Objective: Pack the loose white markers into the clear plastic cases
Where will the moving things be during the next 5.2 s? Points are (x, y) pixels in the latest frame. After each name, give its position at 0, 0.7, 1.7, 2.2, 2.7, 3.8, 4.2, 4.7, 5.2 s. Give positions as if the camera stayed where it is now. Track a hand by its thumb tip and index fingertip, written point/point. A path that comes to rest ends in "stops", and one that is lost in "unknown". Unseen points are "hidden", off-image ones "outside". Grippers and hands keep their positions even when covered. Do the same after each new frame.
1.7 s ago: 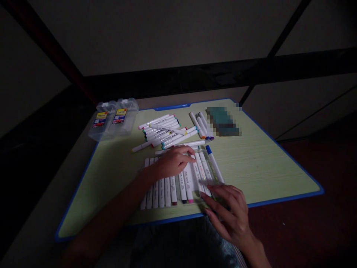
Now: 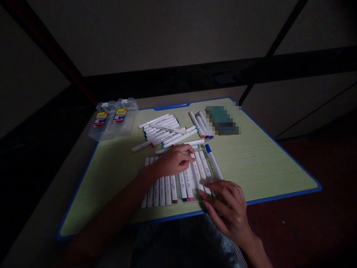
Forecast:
left hand: (188, 161)/(197, 164) (188, 160)/(197, 163) (188, 160)/(197, 163) (188, 160)/(196, 163) (188, 161)/(197, 163) (189, 161)/(198, 164) (190, 160)/(199, 162) (195, 155)/(204, 153) (196, 155)/(206, 154)
right hand: (207, 201)/(201, 195) (208, 200)/(201, 195) (207, 198)/(201, 193) (209, 204)/(204, 203) (210, 205)/(206, 207) (210, 205)/(207, 207) (212, 207)/(206, 206) (214, 207)/(207, 207) (209, 205)/(209, 210)

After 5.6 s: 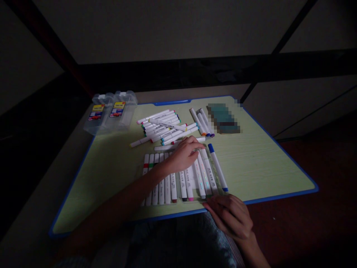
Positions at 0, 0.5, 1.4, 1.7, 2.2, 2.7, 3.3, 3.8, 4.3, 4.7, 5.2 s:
white marker with lime green ends: (209, 170) (209, 169) (203, 167) (195, 168) (195, 173) stops
left hand: (196, 151)/(206, 151) (199, 152)/(205, 150) (197, 143)/(194, 145) (192, 142)/(191, 145) (193, 146)/(192, 149) (191, 149)/(191, 154) (188, 150)/(190, 155) (187, 150)/(189, 155) (186, 146)/(189, 149) (187, 152)/(189, 155) (187, 152)/(189, 155)
right hand: (209, 203)/(209, 209) (208, 203)/(210, 209) (208, 203)/(209, 207) (209, 203)/(209, 207) (209, 202)/(208, 207) (209, 203)/(206, 205) (203, 204)/(199, 202) (203, 203)/(199, 203) (202, 203)/(200, 203) (203, 204)/(199, 203) (211, 204)/(206, 203)

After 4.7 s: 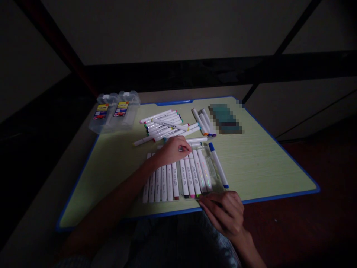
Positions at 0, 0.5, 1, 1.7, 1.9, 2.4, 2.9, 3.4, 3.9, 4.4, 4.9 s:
white marker with blue caps: (218, 165) (218, 165) (218, 164) (212, 167) (211, 166) (211, 167) (210, 168) (209, 167) (210, 170) stops
left hand: (188, 152)/(191, 154) (189, 151)/(190, 154) (189, 151)/(191, 154) (189, 150)/(191, 154) (189, 151)/(191, 153) (189, 150)/(191, 154) (193, 153)/(200, 154) (193, 157)/(202, 153) (197, 162)/(204, 151) (197, 162)/(206, 152) (197, 162)/(206, 154)
right hand: (204, 202)/(201, 201) (212, 202)/(207, 201) (223, 181)/(226, 175) (224, 183)/(222, 178) (225, 185)/(222, 179) (224, 188)/(220, 184) (222, 194)/(217, 187) (221, 196)/(214, 189) (222, 196)/(217, 184) stops

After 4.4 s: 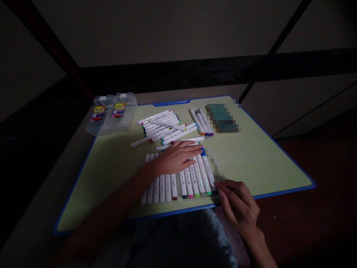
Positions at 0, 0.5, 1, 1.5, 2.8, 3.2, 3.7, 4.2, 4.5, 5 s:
left hand: (195, 162)/(203, 152) (195, 162)/(203, 153) (195, 161)/(205, 154) (195, 161)/(204, 155) (194, 161)/(202, 157) (194, 161)/(201, 157) (195, 162)/(203, 159) (194, 160)/(198, 156) (194, 160)/(197, 157) (184, 149)/(192, 151)
right hand: (222, 193)/(214, 184) (220, 193)/(213, 183) (219, 193)/(213, 182) (219, 193)/(212, 186) (211, 197)/(210, 186) stops

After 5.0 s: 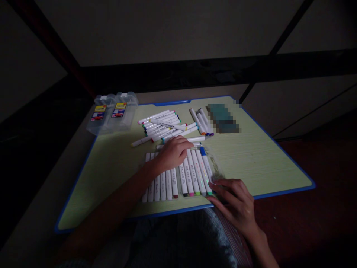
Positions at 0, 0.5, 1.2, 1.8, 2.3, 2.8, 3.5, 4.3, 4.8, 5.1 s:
left hand: (184, 149)/(193, 151) (178, 150)/(190, 152) (177, 147)/(188, 147) (179, 147)/(190, 148) (179, 147)/(190, 148) (180, 147)/(190, 149) (178, 144)/(184, 148) (180, 146)/(188, 147) stops

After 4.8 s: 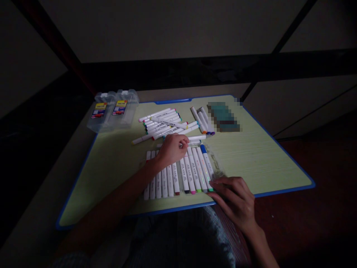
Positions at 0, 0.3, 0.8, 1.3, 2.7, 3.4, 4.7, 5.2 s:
left hand: (182, 146)/(189, 145) (183, 145)/(190, 145) (176, 142)/(182, 144) (176, 144)/(182, 145) (177, 144)/(179, 144) (180, 146)/(183, 145) (187, 147)/(185, 146) (181, 146)/(182, 147)
right hand: (213, 192)/(209, 185) (213, 191)/(209, 184) (213, 192)/(209, 183) (213, 192)/(210, 184) (193, 197)/(193, 186) (191, 194)/(192, 181) stops

